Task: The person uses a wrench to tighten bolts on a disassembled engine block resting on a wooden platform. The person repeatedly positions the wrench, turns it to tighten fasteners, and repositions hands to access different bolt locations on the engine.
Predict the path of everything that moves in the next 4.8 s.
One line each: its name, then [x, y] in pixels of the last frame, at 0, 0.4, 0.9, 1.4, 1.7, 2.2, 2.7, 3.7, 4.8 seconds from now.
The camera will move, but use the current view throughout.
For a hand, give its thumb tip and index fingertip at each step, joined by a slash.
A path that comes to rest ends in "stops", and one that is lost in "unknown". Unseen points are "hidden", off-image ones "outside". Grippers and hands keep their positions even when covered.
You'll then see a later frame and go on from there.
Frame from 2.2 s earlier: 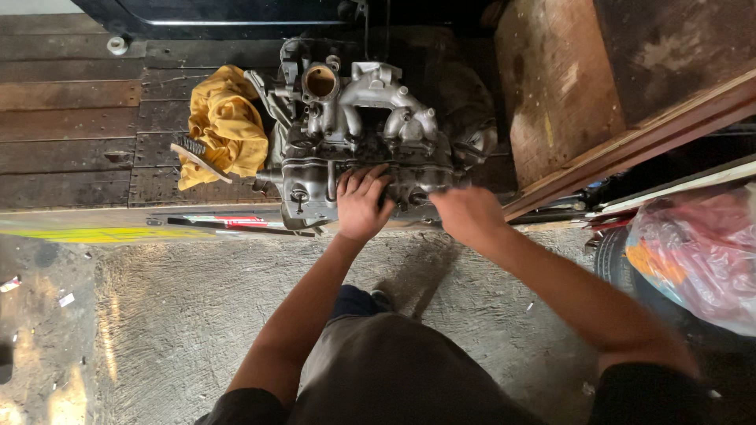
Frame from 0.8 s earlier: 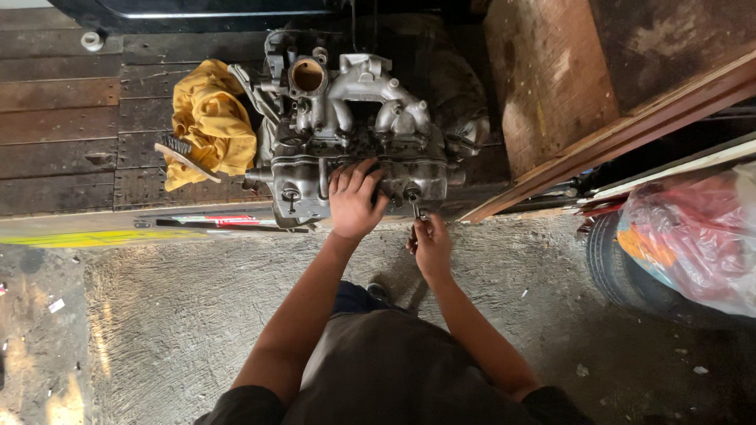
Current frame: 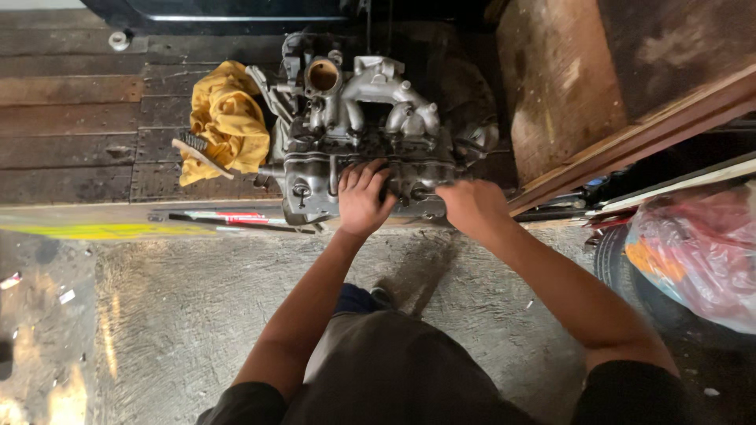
metal wrench: [435, 190] [459, 202] [426, 218] [424, 215] [432, 217] [433, 197] [437, 219] [429, 217] [462, 199]
right hand: [453, 200]/[444, 198] [452, 205]/[455, 197] [428, 225]/[431, 223] [425, 224]/[431, 223] [435, 223]/[443, 221] [447, 202]/[437, 194] [445, 228]/[450, 221] [430, 225]/[433, 224] [459, 200]/[458, 198]

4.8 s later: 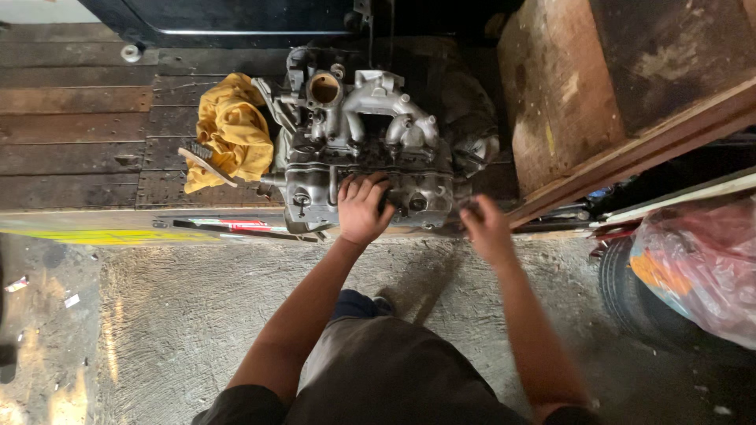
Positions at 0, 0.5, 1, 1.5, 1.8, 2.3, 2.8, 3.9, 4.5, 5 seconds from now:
metal wrench: [464, 210] [426, 228] [424, 228] [443, 219] [436, 202] [456, 185] [431, 230] [436, 217] [426, 197] [434, 223]
right hand: [462, 211]/[461, 210] [428, 238]/[429, 236] [426, 237]/[429, 240] [446, 227]/[446, 219] [449, 203]/[443, 203] [457, 191]/[455, 180] [434, 238]/[434, 232] [442, 227]/[443, 227] [443, 198]/[433, 197] [438, 233]/[438, 232]

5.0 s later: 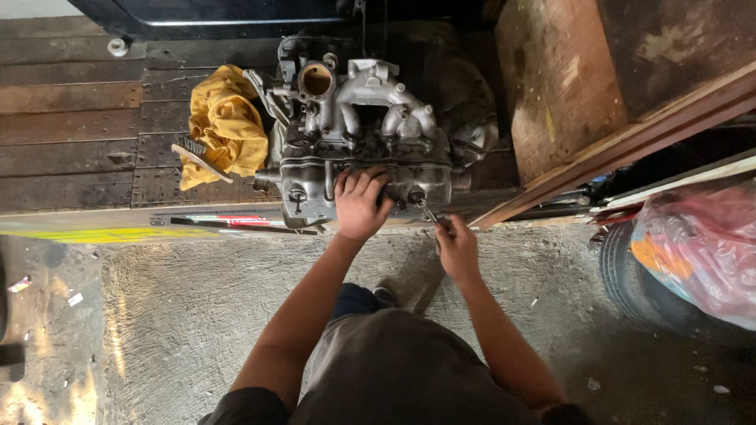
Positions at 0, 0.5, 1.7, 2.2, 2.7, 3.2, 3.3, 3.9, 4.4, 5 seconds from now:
metal wrench: [432, 216] [430, 218] [435, 210] [431, 196] [435, 206] [441, 219] [442, 217] [428, 221] [426, 217] [431, 201]
right hand: [436, 227]/[437, 225] [429, 226]/[432, 222] [441, 218]/[442, 212] [445, 196]/[445, 199] [443, 211]/[445, 203] [449, 228]/[450, 222] [447, 229]/[451, 226] [429, 229]/[428, 232] [426, 226]/[425, 226] [436, 202]/[440, 202]

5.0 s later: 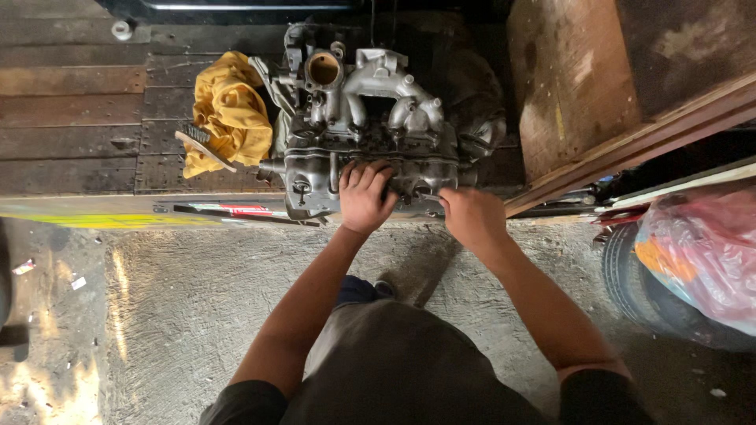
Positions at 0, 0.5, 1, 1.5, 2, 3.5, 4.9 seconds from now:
metal wrench: [437, 197] [441, 225] [430, 219] [433, 219] [440, 197] [420, 217] [438, 218]
right hand: [442, 199]/[446, 199] [442, 226]/[446, 225] [432, 226]/[433, 222] [432, 224]/[435, 225] [447, 200]/[454, 205] [420, 229]/[424, 226] [437, 221]/[441, 217]

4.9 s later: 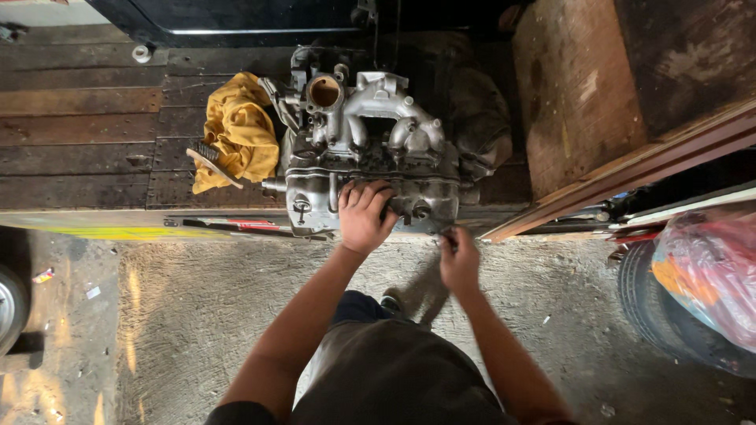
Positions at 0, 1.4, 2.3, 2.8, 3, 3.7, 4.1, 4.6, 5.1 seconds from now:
metal wrench: [442, 235] [437, 233] [446, 235] [447, 222] [463, 226] [435, 237] [427, 236] [429, 231] [437, 236]
left hand: [391, 207]/[391, 191] [401, 212]/[401, 193] [404, 216]/[401, 196] [406, 214]/[403, 194] [406, 213]/[403, 195] stops
right hand: [441, 237]/[445, 233] [441, 243]/[440, 245] [445, 244]/[447, 239] [459, 227]/[453, 217] [463, 234]/[465, 223] [439, 249]/[437, 246] [429, 247]/[430, 234] [430, 238]/[427, 239] [439, 249]/[437, 246]

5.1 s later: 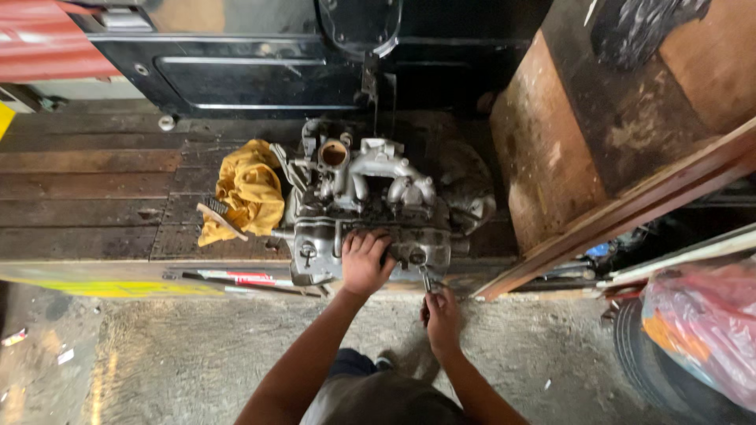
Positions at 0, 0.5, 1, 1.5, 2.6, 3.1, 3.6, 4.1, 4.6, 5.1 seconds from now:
metal wrench: [426, 282] [422, 276] [422, 274] [434, 267] [429, 272] [430, 267] [443, 262] [423, 242] [421, 267] [420, 271]
right hand: [428, 294]/[427, 291] [424, 287]/[422, 284] [419, 285]/[420, 284] [440, 273]/[442, 272] [432, 280]/[432, 279] [430, 275]/[429, 277] [444, 271]/[448, 266] [442, 254]/[439, 250] [424, 277]/[423, 276] [419, 279]/[418, 280]

